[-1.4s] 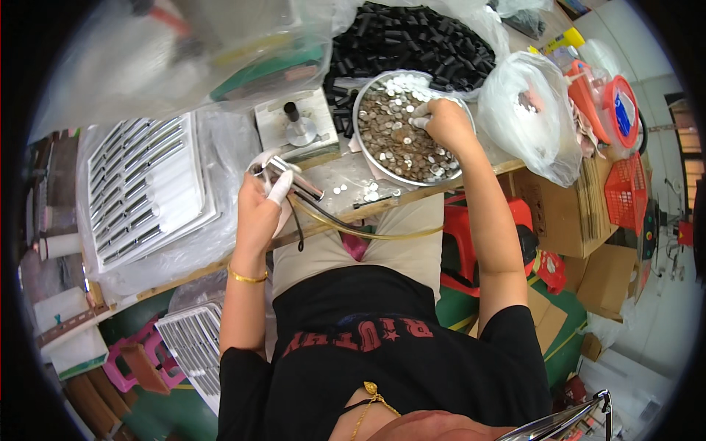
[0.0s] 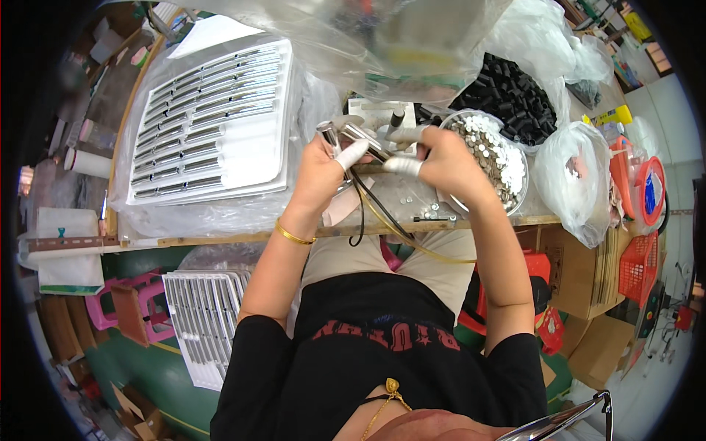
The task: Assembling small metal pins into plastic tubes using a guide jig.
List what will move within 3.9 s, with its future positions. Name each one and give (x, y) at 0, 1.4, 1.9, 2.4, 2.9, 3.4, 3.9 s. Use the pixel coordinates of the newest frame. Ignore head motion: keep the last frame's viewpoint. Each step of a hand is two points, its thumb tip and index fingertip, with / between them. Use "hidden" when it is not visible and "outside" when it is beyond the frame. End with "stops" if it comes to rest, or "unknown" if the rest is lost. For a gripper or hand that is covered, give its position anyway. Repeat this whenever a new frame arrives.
chrome tube: (365, 142) (431, 122) (394, 115) (398, 122) (346, 189) hidden hidden
chrome tube: (330, 138) (389, 159) (367, 169) (344, 180) (321, 191) (373, 140) (368, 142)
black plastic sleeve: hidden hidden hidden hidden (450, 98) (398, 107) (384, 116)
left hand: (362, 140)/(364, 133) (397, 161)/(384, 144) (386, 145)/(374, 123) (388, 125)/(379, 118) (307, 197)/(317, 175) (388, 148)/(370, 131) (387, 144)/(363, 138)
right hand: (395, 157)/(403, 136) (412, 131)/(412, 113) (386, 126)/(392, 109) (390, 137)/(395, 118) (448, 103)/(446, 97) (406, 106)/(409, 92) (425, 127)/(425, 114)

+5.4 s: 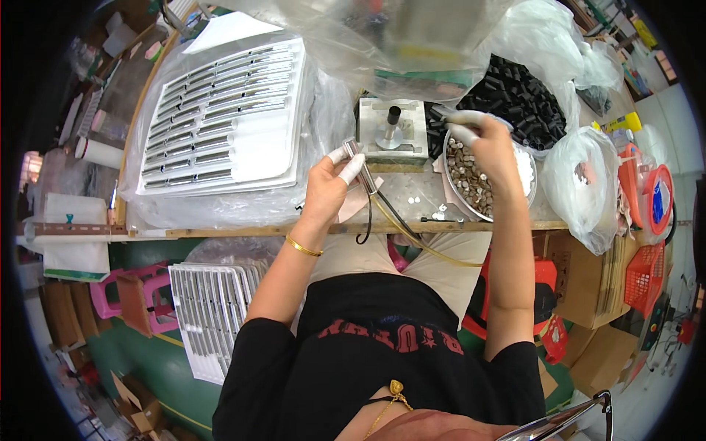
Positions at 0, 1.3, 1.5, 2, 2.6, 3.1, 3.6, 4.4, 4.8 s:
chrome tube: (360, 165) (407, 147) (454, 109) (416, 113) (404, 122) (392, 116) (398, 118) (352, 189) (352, 189)
chrome tube: hidden hidden hidden hidden hidden hidden hidden (276, 158) (248, 157)
black plastic sleeve: (394, 115) (394, 115) (394, 115) (401, 127) hidden hidden hidden hidden hidden
black plastic sleeve: hidden hidden hidden hidden hidden (454, 104) (454, 110) (401, 119) (401, 119)
left hand: (362, 158)/(363, 149) (390, 139)/(386, 125) (399, 149)/(382, 118) (403, 158)/(391, 133) (402, 154)/(395, 128) (401, 132)/(378, 117) (410, 133)/(390, 114) (304, 156)/(296, 140) (277, 154)/(269, 140)
right hand: (454, 129)/(453, 121) (406, 168)/(407, 156) (438, 126)/(440, 113) (421, 117)/(419, 112) (411, 144)/(414, 126) (447, 105)/(454, 97) (439, 112)/(444, 99) (468, 131)/(470, 119) (501, 159)/(502, 153)

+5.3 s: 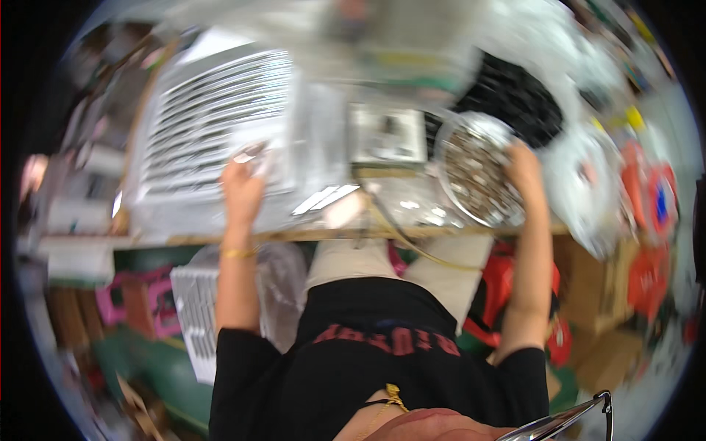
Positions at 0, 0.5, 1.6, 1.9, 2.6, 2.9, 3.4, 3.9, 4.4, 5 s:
chrome tube: (252, 152) (239, 119) (277, 159) (322, 151) (318, 144) (334, 144) (351, 139) (382, 152) (387, 161) (386, 163)
chrome tube: hidden hidden (300, 147) (344, 139) (342, 131) (362, 137) (420, 130) (437, 112) (451, 123) (401, 130)
black plastic sleeve: (389, 125) (389, 125) (389, 125) (389, 125) (389, 125) (389, 125) (389, 125) (391, 131) (396, 138) hidden
left hand: (267, 155)/(261, 141) (228, 128)/(229, 125) (312, 165)/(305, 154) (350, 151)/(346, 151) (348, 141)/(347, 138) (370, 146)/(366, 145) (387, 150)/(368, 139) (393, 157)/(380, 143) (397, 165)/(382, 151) (397, 169)/(380, 157)
right hand: (505, 161)/(502, 152) (508, 161)/(502, 149) (492, 153)/(494, 147) (412, 129)/(414, 120) (396, 115)/(397, 104) (386, 167)/(396, 143) (408, 153)/(417, 136) (409, 125)/(416, 106) (414, 137)/(425, 118) (393, 147)/(403, 128)

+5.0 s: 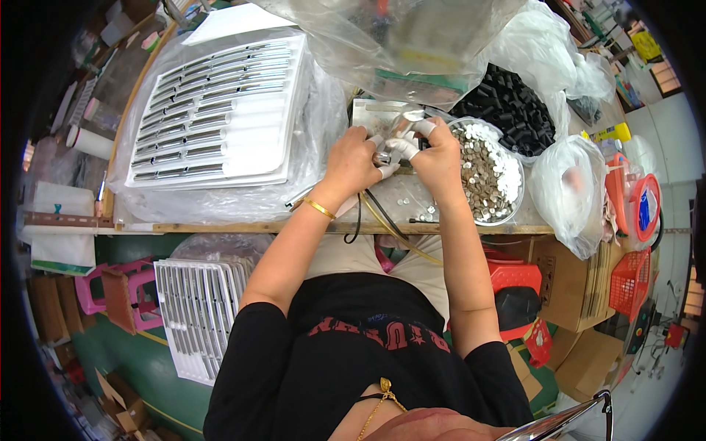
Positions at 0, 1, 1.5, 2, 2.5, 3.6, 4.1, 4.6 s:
chrome tube: (382, 159) (335, 152) (300, 149) hidden hidden hidden hidden hidden
chrome tube: (402, 127) (387, 123) (331, 167) hidden hidden hidden hidden hidden
bunch of chrome tubes: hidden hidden hidden (328, 185) (335, 187) (195, 361) (190, 356) (190, 350)
left hand: (392, 165)/(375, 153) (395, 142)/(377, 124) (333, 139)/(332, 131) (311, 190)/(314, 185) (323, 192)/(327, 189) (201, 368)/(193, 360) (195, 365)/(190, 353) (192, 356)/(185, 350)
right hand: (392, 143)/(403, 125) (433, 114)/(435, 104) (403, 174)/(405, 157) (366, 183)/(367, 178) (397, 130)/(402, 118) (427, 160)/(423, 156) (429, 160)/(427, 154) unknown

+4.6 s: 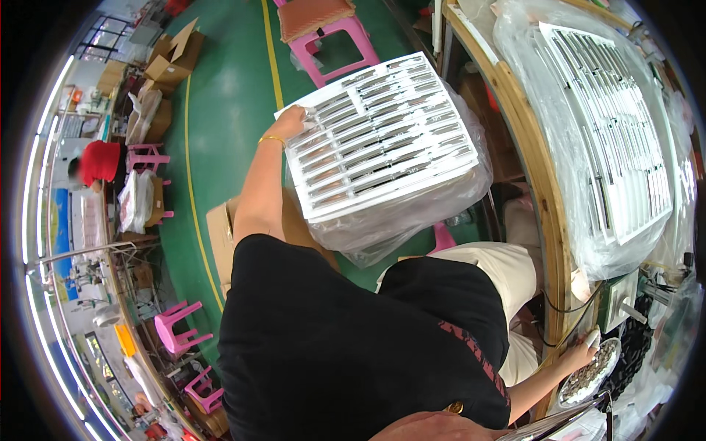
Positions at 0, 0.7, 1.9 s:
left hand: (308, 123)/(311, 110) (291, 116)/(286, 108) (631, 179)/(647, 170)

